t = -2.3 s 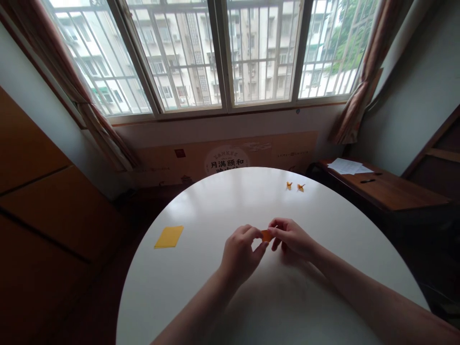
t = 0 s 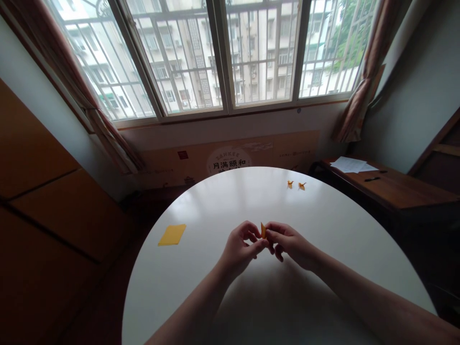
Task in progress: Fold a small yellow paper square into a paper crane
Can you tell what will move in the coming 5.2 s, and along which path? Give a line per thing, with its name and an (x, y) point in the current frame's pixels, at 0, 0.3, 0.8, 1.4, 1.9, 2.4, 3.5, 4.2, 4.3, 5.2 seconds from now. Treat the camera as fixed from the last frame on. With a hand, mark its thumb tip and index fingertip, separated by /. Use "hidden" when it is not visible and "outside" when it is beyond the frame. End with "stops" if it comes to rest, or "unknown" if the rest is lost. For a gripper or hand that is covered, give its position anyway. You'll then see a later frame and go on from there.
left hand: (270, 241)/(260, 239) (268, 239)/(261, 238) (264, 242)/(261, 238) (267, 237)/(259, 236) (258, 234)/(258, 236) (256, 237)/(266, 228) (259, 236)/(267, 236) (259, 235)/(270, 238) (258, 235)/(267, 238) (264, 235)/(264, 232)
right hand: (263, 232)/(263, 241) (265, 233)/(265, 240) (263, 233)/(261, 241) (265, 232)/(265, 241) (262, 231)/(258, 236) (266, 227)/(259, 225) (269, 229)/(264, 231) (268, 228)/(265, 234) (267, 230)/(265, 235) (266, 229)/(264, 230)

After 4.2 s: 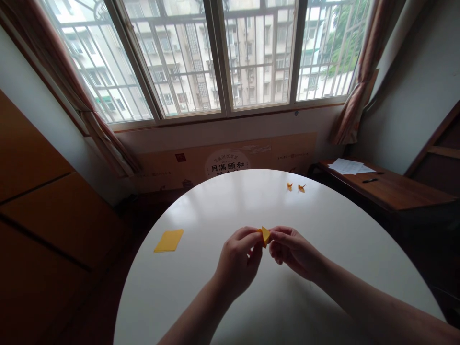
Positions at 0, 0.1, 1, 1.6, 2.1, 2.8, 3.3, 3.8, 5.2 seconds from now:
small folded yellow paper: (265, 236) (263, 237) (262, 236) (268, 241) (276, 250) (276, 243) (275, 246) (274, 248) (273, 238)
left hand: (260, 241)/(271, 244) (259, 240)/(268, 244) (265, 240)/(265, 237) (276, 245)/(275, 249) (272, 243)/(274, 248) (270, 244)/(275, 243) (271, 242)/(276, 246) (267, 238)/(274, 250) (268, 237)/(269, 243)
right hand: (269, 233)/(267, 239) (268, 235)/(266, 240) (268, 234)/(265, 235) (272, 240)/(271, 242) (273, 241)/(272, 243) (277, 240)/(275, 237) (276, 242)/(276, 241) (273, 240)/(275, 244) (270, 243)/(264, 231)

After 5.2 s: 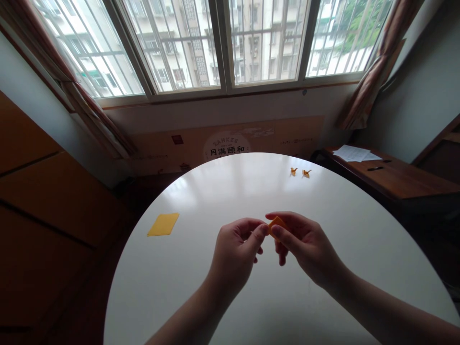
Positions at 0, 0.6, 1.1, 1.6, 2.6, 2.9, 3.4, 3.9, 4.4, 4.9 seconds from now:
small folded yellow paper: (276, 226) (280, 235) (280, 237) (278, 226) (274, 230) (272, 232) (271, 234) (273, 236) (271, 228) (274, 225)
left hand: (271, 225)/(271, 231) (271, 235)/(278, 237) (274, 239)/(280, 244) (268, 229)/(273, 235) (272, 228)/(271, 231) (270, 226)/(270, 228) (271, 227)/(270, 230) (270, 227)/(271, 230) (268, 225)/(271, 231) (267, 227)/(264, 216)
right hand: (273, 232)/(266, 218) (280, 225)/(267, 212) (280, 225)/(268, 216) (273, 231)/(270, 214) (269, 239)/(270, 239) (273, 234)/(270, 232) (274, 234)/(270, 235) (275, 231)/(273, 236) (279, 226)/(276, 229) (280, 221)/(279, 230)

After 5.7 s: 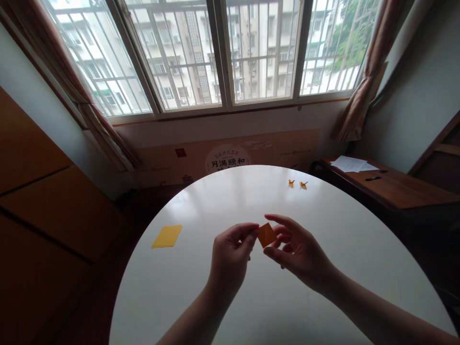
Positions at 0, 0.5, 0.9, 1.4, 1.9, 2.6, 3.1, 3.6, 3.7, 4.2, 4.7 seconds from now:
small folded yellow paper: (266, 235) (266, 237) (267, 236) (266, 237) (268, 243) (274, 248) (272, 248) (283, 241) (279, 243) (273, 253) (271, 249)
left hand: (257, 233)/(260, 229) (259, 231)/(261, 229) (261, 231)/(263, 229) (259, 234)/(260, 229) (261, 237)/(264, 233) (268, 242)/(271, 239) (267, 242)/(269, 247) (265, 242)/(263, 247) (266, 242)/(264, 244) (271, 248)/(266, 251) (269, 243)/(266, 246)
right hand: (265, 249)/(263, 219) (267, 250)/(264, 224) (267, 248)/(265, 225) (268, 249)/(266, 221) (269, 239)/(266, 238) (271, 238)/(272, 245) (269, 241)/(272, 247) (277, 229)/(282, 236) (275, 231)/(280, 239) (267, 246)/(271, 248) (267, 240)/(271, 247)

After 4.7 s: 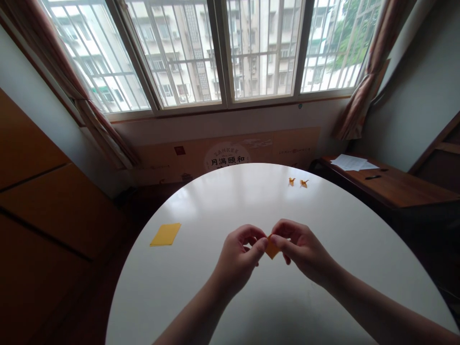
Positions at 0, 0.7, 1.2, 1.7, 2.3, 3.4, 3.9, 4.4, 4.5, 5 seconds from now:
small folded yellow paper: (272, 248) (273, 259) (277, 240) (273, 253) (272, 244) (272, 255) (272, 256) (265, 244) (259, 238) (257, 232)
left hand: (270, 242)/(267, 245) (265, 249)/(264, 254) (263, 239)/(262, 239) (267, 246)/(265, 252) (263, 237)/(262, 240) (269, 244)/(270, 251) (271, 244)/(271, 250) (263, 232)/(260, 239) (258, 227)/(256, 233) (254, 223)/(251, 228)
right hand: (268, 238)/(272, 246) (266, 248)/(270, 256) (278, 229)/(279, 235) (272, 241)/(273, 249) (270, 235)/(271, 241) (271, 248)/(274, 250) (272, 251)/(275, 254) (275, 247)/(278, 249) (276, 243)/(279, 245) (262, 243)/(260, 241)

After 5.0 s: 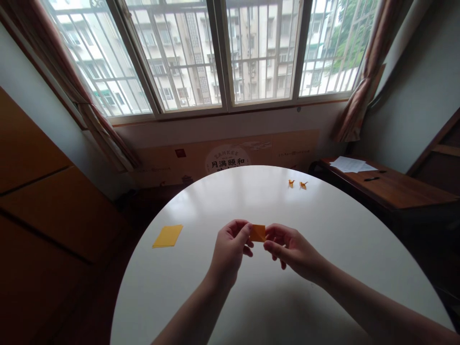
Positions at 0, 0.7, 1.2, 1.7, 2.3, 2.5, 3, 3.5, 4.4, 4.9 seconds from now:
left hand: (255, 224)/(252, 229) (258, 231)/(258, 239) (260, 235)/(260, 243) (258, 234)/(259, 231) (259, 230)/(259, 225) (260, 230)/(260, 225) (257, 230)/(258, 226) (256, 229)/(255, 225) (261, 234)/(260, 238) (263, 232)/(263, 238)
right hand: (262, 243)/(260, 241) (265, 237)/(266, 243) (264, 231)/(263, 233) (264, 231)/(263, 233) (265, 227)/(262, 229) (263, 228)/(261, 231) (262, 231)/(260, 233) (263, 232)/(259, 230) (263, 241)/(259, 245) (264, 243)/(265, 248)

